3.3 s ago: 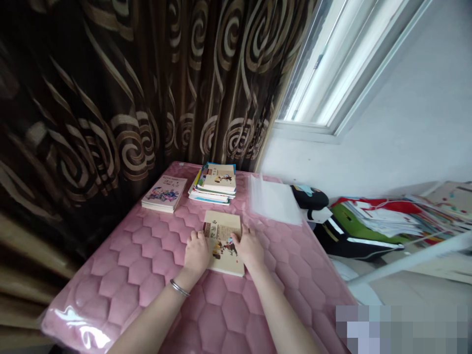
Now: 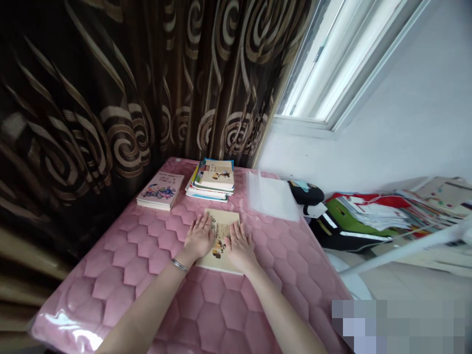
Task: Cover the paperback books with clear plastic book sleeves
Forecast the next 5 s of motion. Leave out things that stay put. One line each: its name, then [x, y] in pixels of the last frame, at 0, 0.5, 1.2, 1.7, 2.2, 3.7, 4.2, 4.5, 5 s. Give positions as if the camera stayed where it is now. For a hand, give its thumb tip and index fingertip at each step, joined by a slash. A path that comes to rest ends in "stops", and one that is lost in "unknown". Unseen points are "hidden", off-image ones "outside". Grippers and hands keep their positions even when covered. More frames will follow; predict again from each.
left hand: [213, 231]/[213, 217] [210, 251]/[212, 235] [207, 253]/[209, 238] [201, 266]/[208, 248] [229, 273]/[231, 251] [229, 252]/[235, 251] [224, 272]/[234, 252] [210, 269]/[218, 248] [202, 265]/[213, 247]
right hand: [227, 236]/[230, 223] [227, 238]/[230, 225] [238, 262]/[235, 244] [235, 271]/[233, 247] [247, 273]/[238, 247] [255, 271]/[244, 247] [253, 268]/[243, 248] [239, 271]/[237, 257] [240, 271]/[236, 256]

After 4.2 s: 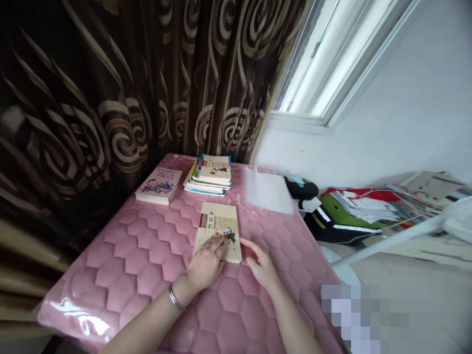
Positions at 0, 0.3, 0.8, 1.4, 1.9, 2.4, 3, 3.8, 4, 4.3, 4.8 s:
left hand: [221, 261]/[230, 243] [208, 259]/[215, 239] [200, 256]/[210, 239] [208, 256]/[214, 250] [200, 254]/[207, 251] [194, 254]/[201, 250] [208, 257]/[213, 256] [198, 253]/[203, 253] [198, 253]/[203, 253] [202, 259]/[204, 249] [192, 247]/[200, 239]
right hand: [248, 257]/[239, 239] [235, 260]/[233, 247] [236, 260]/[232, 247] [224, 259]/[224, 254] [230, 258]/[229, 260] [240, 258]/[237, 261] [224, 260]/[223, 259] [240, 259]/[237, 257] [240, 260]/[237, 258] [233, 228]/[230, 228] [232, 209]/[231, 212]

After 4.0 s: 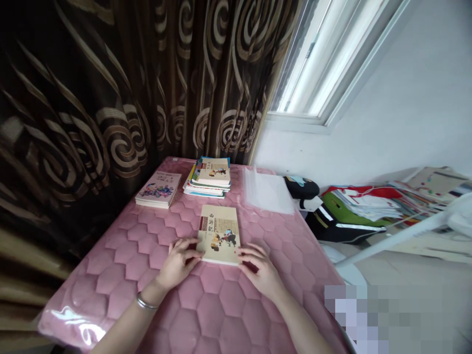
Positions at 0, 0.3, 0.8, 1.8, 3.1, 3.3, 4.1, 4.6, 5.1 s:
left hand: [198, 257]/[204, 257] [203, 263]/[205, 253] [192, 251]/[201, 243] [196, 240]/[193, 223] [194, 238]/[196, 229] [193, 237]/[197, 232] [213, 240]/[215, 238] [191, 237]/[193, 235] [190, 237]/[194, 235]
right hand: [241, 263]/[238, 262] [233, 231]/[230, 231] [232, 212]/[231, 215] [255, 231]/[252, 231] [248, 244]/[244, 239] [247, 244]/[244, 239] [223, 241]/[226, 238] [246, 244]/[243, 242] [249, 244]/[243, 242]

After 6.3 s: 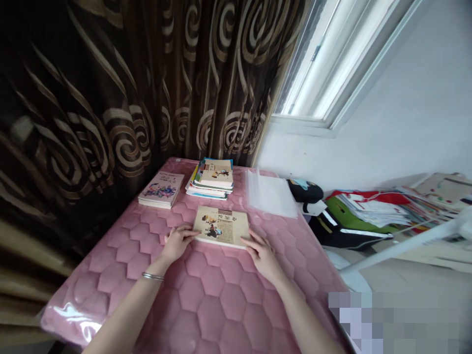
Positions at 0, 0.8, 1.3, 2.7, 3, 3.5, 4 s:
left hand: [191, 236]/[198, 232] [199, 239]/[199, 233] [195, 216]/[195, 214] [202, 234]/[206, 231] [203, 240]/[211, 242] [209, 249]/[212, 244] [194, 246]/[201, 241]
right hand: [249, 246]/[239, 240] [232, 214]/[230, 211] [236, 226]/[240, 234] [236, 240]/[230, 239] [234, 245]/[228, 245] [222, 250]/[224, 248] [238, 252]/[232, 248]

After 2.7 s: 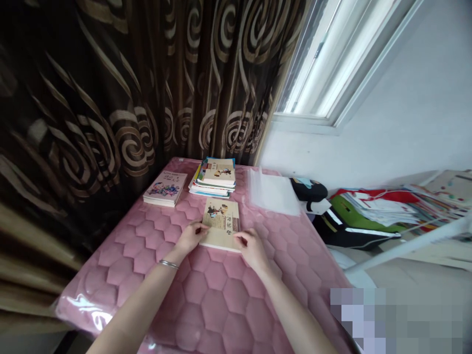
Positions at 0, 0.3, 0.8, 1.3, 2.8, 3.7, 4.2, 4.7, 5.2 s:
left hand: [205, 231]/[209, 228] [206, 237]/[214, 238] [212, 245]/[215, 241] [197, 242]/[205, 238] [201, 243]/[204, 241] [188, 227]/[193, 219] [192, 216]/[194, 209] [196, 224]/[199, 218] [215, 244]/[216, 242]
right hand: [238, 237]/[232, 236] [236, 241]/[231, 241] [225, 246]/[226, 245] [240, 248]/[235, 245] [233, 229]/[231, 230] unknown

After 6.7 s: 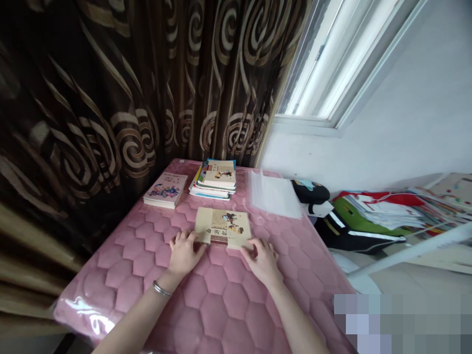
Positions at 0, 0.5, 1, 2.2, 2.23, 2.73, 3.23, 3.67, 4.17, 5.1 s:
beige illustrated paperback book: [223, 226] [222, 226] [223, 226] [224, 238] [223, 240] [219, 238] [222, 236] [222, 233] [221, 236] [231, 223]
left hand: [202, 244]/[199, 237] [217, 244]/[199, 233] [192, 240]/[200, 236] [186, 234]/[190, 230] [187, 234]/[191, 231] [208, 228]/[202, 231] [208, 225]/[203, 227] [207, 221]/[214, 224] [211, 228]/[209, 230] [203, 226]/[207, 219]
right hand: [243, 248]/[247, 245] [226, 243]/[246, 239] [249, 247]/[245, 242] [236, 231]/[245, 235] [236, 233]/[245, 238] [232, 241]/[239, 250] [233, 234]/[232, 235] [235, 227]/[233, 231] [235, 229]/[232, 232] [239, 230]/[238, 222]

